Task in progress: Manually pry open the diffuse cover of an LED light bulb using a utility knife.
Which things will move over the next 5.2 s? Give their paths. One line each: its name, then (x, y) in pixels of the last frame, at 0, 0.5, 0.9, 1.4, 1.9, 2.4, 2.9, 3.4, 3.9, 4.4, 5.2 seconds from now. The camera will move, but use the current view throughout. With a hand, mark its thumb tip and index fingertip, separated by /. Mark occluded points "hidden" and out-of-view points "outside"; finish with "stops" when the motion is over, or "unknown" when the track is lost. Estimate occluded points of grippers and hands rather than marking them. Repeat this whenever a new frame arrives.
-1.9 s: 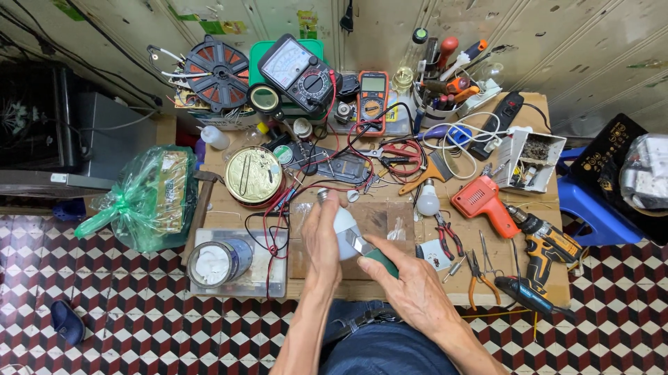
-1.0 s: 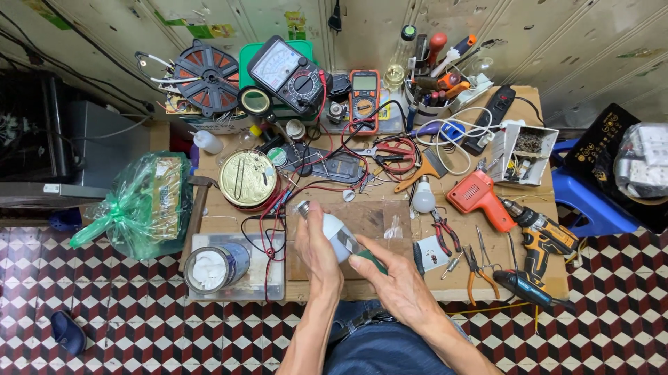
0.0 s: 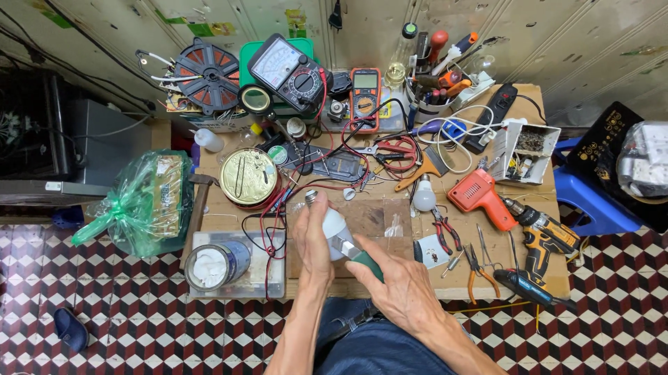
left hand: (314, 198)/(330, 210) (307, 207)/(325, 212) (315, 202)/(330, 213) (313, 200)/(328, 211) (306, 210)/(321, 220) (310, 210)/(325, 219) (302, 206)/(324, 212) (312, 207)/(337, 216) (324, 202)/(346, 221) (325, 206)/(349, 228) (311, 211)/(336, 217)
right hand: (354, 266)/(361, 233) (353, 257)/(364, 228) (355, 263)/(363, 238) (355, 263)/(359, 237) (352, 267)/(357, 241) (353, 266)/(361, 245) (355, 262)/(359, 240) (351, 261)/(355, 231) (355, 263)/(360, 239) (353, 264)/(360, 248) (353, 250)/(361, 228)

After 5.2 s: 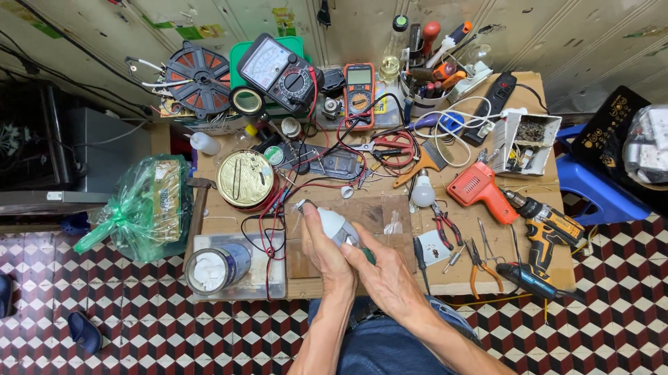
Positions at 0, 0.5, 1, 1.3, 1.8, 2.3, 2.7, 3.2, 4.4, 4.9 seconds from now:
large white LED bulb: (333, 224) (334, 224) (330, 229) (321, 232) (323, 226) (311, 223) (303, 215) (318, 218) (308, 219) (307, 217)
green-handled utility knife: (367, 254) (370, 250) (366, 256) (355, 262) (354, 255) (329, 258) (320, 246) (337, 230) (325, 254) (327, 254)
left hand: (304, 210)/(331, 215) (309, 203)/(327, 204) (298, 213)/(324, 216) (292, 206)/(317, 216) (300, 192)/(320, 208) (304, 181)/(319, 206) (295, 177)/(312, 199) (309, 189)/(324, 200) (300, 185)/(317, 198) (291, 187)/(312, 203)
right hand: (347, 248)/(356, 225) (350, 250)/(353, 226) (347, 254)/(350, 224) (337, 269)/(341, 225) (337, 260)/(349, 232) (306, 256)/(327, 232) (310, 260)/(336, 226) (347, 249)/(342, 218) (303, 252)/(324, 226) (306, 249)/(323, 225)

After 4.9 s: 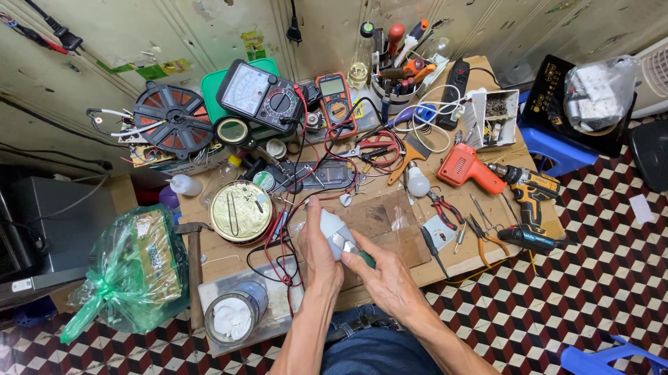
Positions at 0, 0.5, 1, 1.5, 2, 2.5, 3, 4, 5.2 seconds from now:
left hand: (312, 202)/(332, 214) (316, 197)/(334, 212) (324, 197)/(337, 216) (306, 202)/(330, 212) (321, 194)/(337, 211) (320, 197)/(339, 212) (309, 202)/(332, 213) (319, 195)/(339, 212) (325, 207)/(339, 226)
right hand: (346, 257)/(349, 232) (344, 257)/(347, 234) (346, 261)/(341, 248) (348, 253)/(356, 227) (352, 253)/(352, 235) (352, 251)/(358, 233) (351, 252)/(355, 230) (352, 254)/(350, 238) (350, 264)/(350, 252)

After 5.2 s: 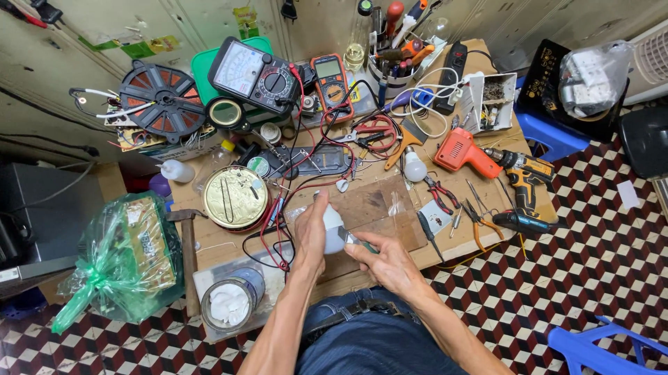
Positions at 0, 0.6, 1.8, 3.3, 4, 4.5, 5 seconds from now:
large white LED bulb: (331, 224) (333, 223) (341, 209) (349, 205) (334, 197) (326, 200) (331, 196)
green-handled utility knife: (366, 246) (369, 245) (377, 224) (383, 209) (372, 220) (362, 228) (366, 226)
left hand: (323, 192)/(337, 211) (315, 192)/(332, 209) (339, 209)/(346, 204) (336, 202)/(348, 195) (318, 193)/(331, 182) (306, 171)/(324, 181) (305, 174)/(323, 180)
right hand: (349, 249)/(348, 237) (351, 246)/(353, 232) (360, 225)/(373, 215) (368, 215)/(377, 197) (359, 225)/(371, 201) (340, 228)/(351, 201) (345, 221)/(361, 195)

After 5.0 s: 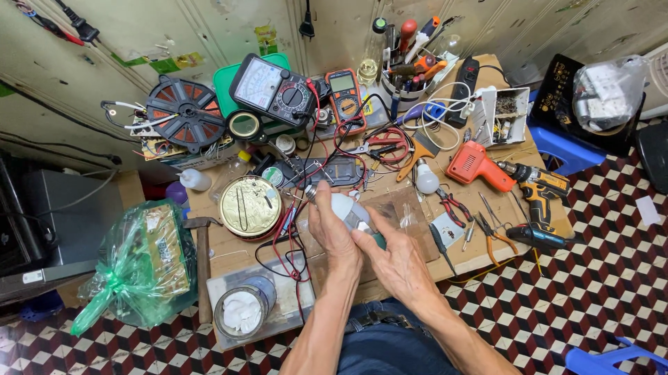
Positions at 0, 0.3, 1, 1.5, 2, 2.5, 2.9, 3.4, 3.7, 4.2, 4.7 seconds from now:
large white LED bulb: (343, 208) (344, 210) (343, 212) (342, 210) (353, 230) (360, 220) (356, 216) stops
green-handled utility knife: (378, 239) (381, 239) (381, 239) (380, 237) (406, 239) (441, 256) (413, 252) (407, 252) (403, 253) stops
left hand: (319, 186)/(336, 192) (326, 183)/(340, 192) (321, 184)/(337, 194) (318, 185)/(335, 191) (326, 201)/(349, 209) (331, 181)/(356, 193) (329, 178)/(355, 187) (329, 183)/(355, 181) (327, 186)/(354, 174) (324, 181)/(354, 172) (329, 183)/(356, 180)
right hand: (358, 233)/(373, 208) (361, 238)/(368, 215) (359, 238)/(362, 214) (357, 234)/(365, 210) (390, 211)/(385, 221) (431, 220)/(420, 225) (388, 249)/(391, 210) (381, 248)/(387, 209) (376, 250)/(385, 214) stops

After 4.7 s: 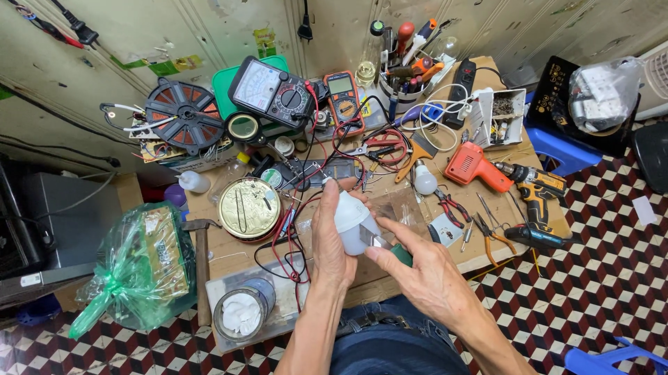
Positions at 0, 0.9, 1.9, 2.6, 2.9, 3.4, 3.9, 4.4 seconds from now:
large white LED bulb: (352, 219) (350, 223) (340, 224) (335, 226) (337, 228) (333, 230) (322, 222) (350, 235)
green-handled utility knife: (400, 254) (393, 253) (381, 252) (375, 252) (377, 251) (376, 261) (380, 195) (386, 177)
left hand: (327, 185)/(354, 182) (328, 193)/(351, 193) (314, 193)/(336, 204) (309, 197)/(331, 206) (312, 198)/(331, 209) (312, 200)/(328, 206) (285, 194)/(314, 195) (328, 192)/(348, 209)
right hand: (372, 253)/(379, 213) (369, 252)/(370, 222) (357, 250)/(362, 219) (351, 251)/(354, 222) (354, 250)/(352, 226) (357, 245)/(348, 233) (373, 206)/(379, 186) (356, 271)/(341, 253)

